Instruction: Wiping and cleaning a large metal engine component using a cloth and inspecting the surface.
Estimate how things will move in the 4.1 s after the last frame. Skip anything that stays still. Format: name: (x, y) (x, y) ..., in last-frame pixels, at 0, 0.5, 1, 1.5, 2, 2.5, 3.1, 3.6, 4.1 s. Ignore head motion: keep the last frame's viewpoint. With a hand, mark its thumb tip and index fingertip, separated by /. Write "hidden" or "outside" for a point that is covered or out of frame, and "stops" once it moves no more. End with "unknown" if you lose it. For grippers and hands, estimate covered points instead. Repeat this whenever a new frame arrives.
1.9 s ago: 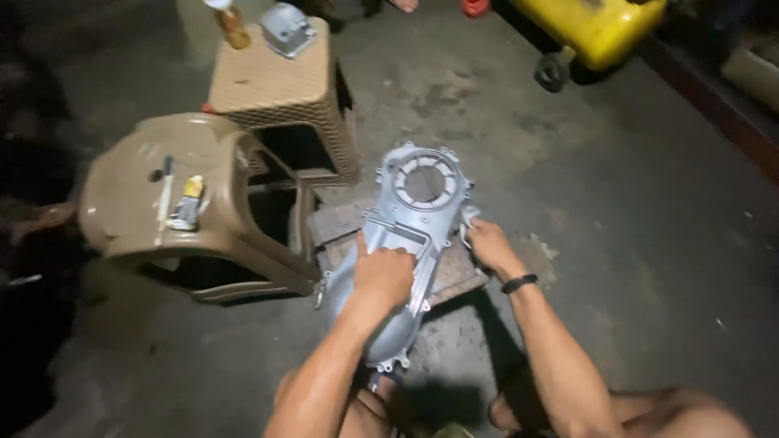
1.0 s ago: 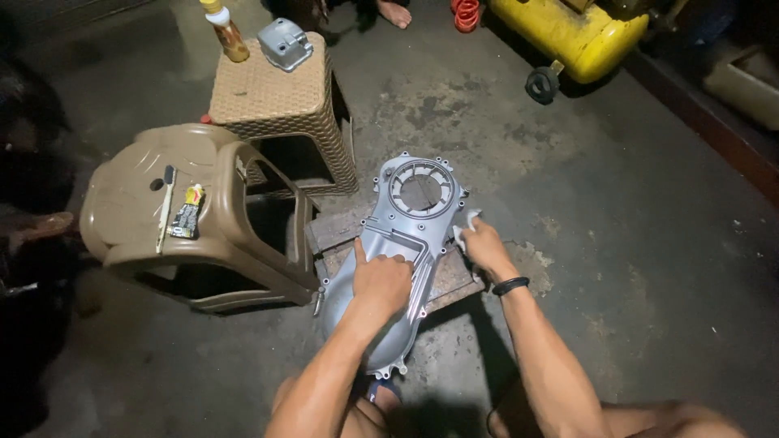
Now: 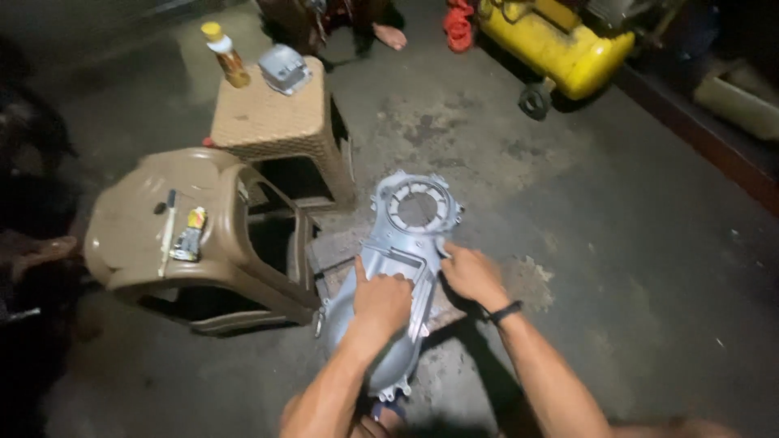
white-grey cleaning cloth: (443, 248) (456, 252) (440, 249) (445, 245) (455, 245) (451, 238) (462, 221) (458, 219) (462, 208)
right hand: (443, 262)/(444, 250) (465, 252)/(474, 262) (433, 266)/(439, 252) (449, 267)/(451, 250) (468, 260)/(461, 240) (451, 253)/(453, 233) (466, 223)/(461, 211) (460, 219)/(465, 227) (463, 221)/(465, 222)

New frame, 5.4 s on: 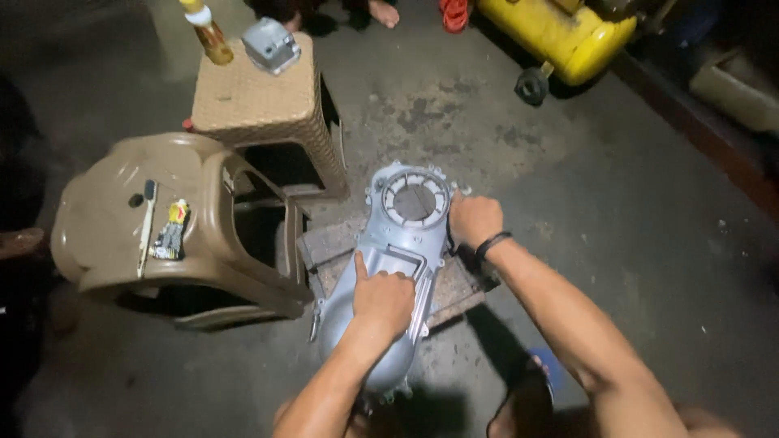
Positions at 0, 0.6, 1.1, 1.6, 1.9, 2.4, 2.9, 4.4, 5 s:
white-grey cleaning cloth: (460, 198) (457, 216) (460, 197) (456, 209) (458, 204) (455, 209) (455, 211) (447, 243) (452, 264)
left hand: (401, 291)/(403, 292) (405, 291)/(404, 292) (404, 293)/(401, 291) (408, 293)/(403, 292) (404, 301)/(396, 291) (404, 299)/(400, 291) (403, 299)/(406, 290) (407, 305)/(405, 287) (407, 305)/(405, 287)
right hand: (461, 209)/(465, 211) (454, 232)/(458, 220) (455, 212)/(463, 217) (446, 225)/(452, 234) (454, 216)/(457, 218) (458, 222)/(461, 228) (454, 226)/(458, 231) (455, 260)/(450, 254) (456, 288)/(446, 281)

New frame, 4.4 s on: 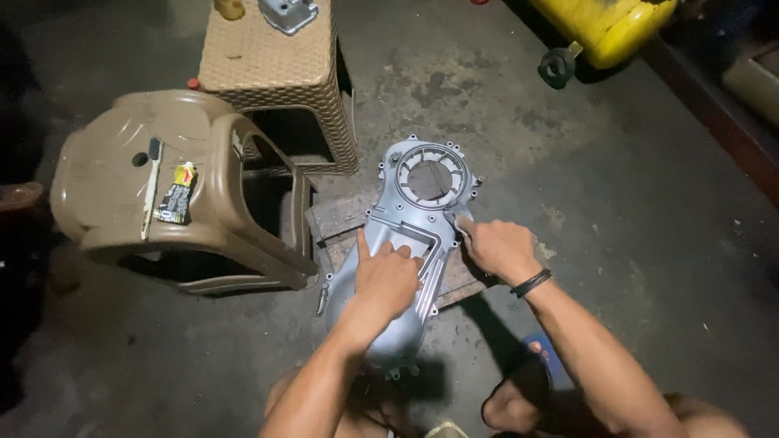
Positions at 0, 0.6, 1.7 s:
white-grey cleaning cloth: (463, 223) (466, 245) (468, 243)
right hand: (469, 241)/(464, 234) (469, 270)/(457, 262) (469, 253)/(471, 251)

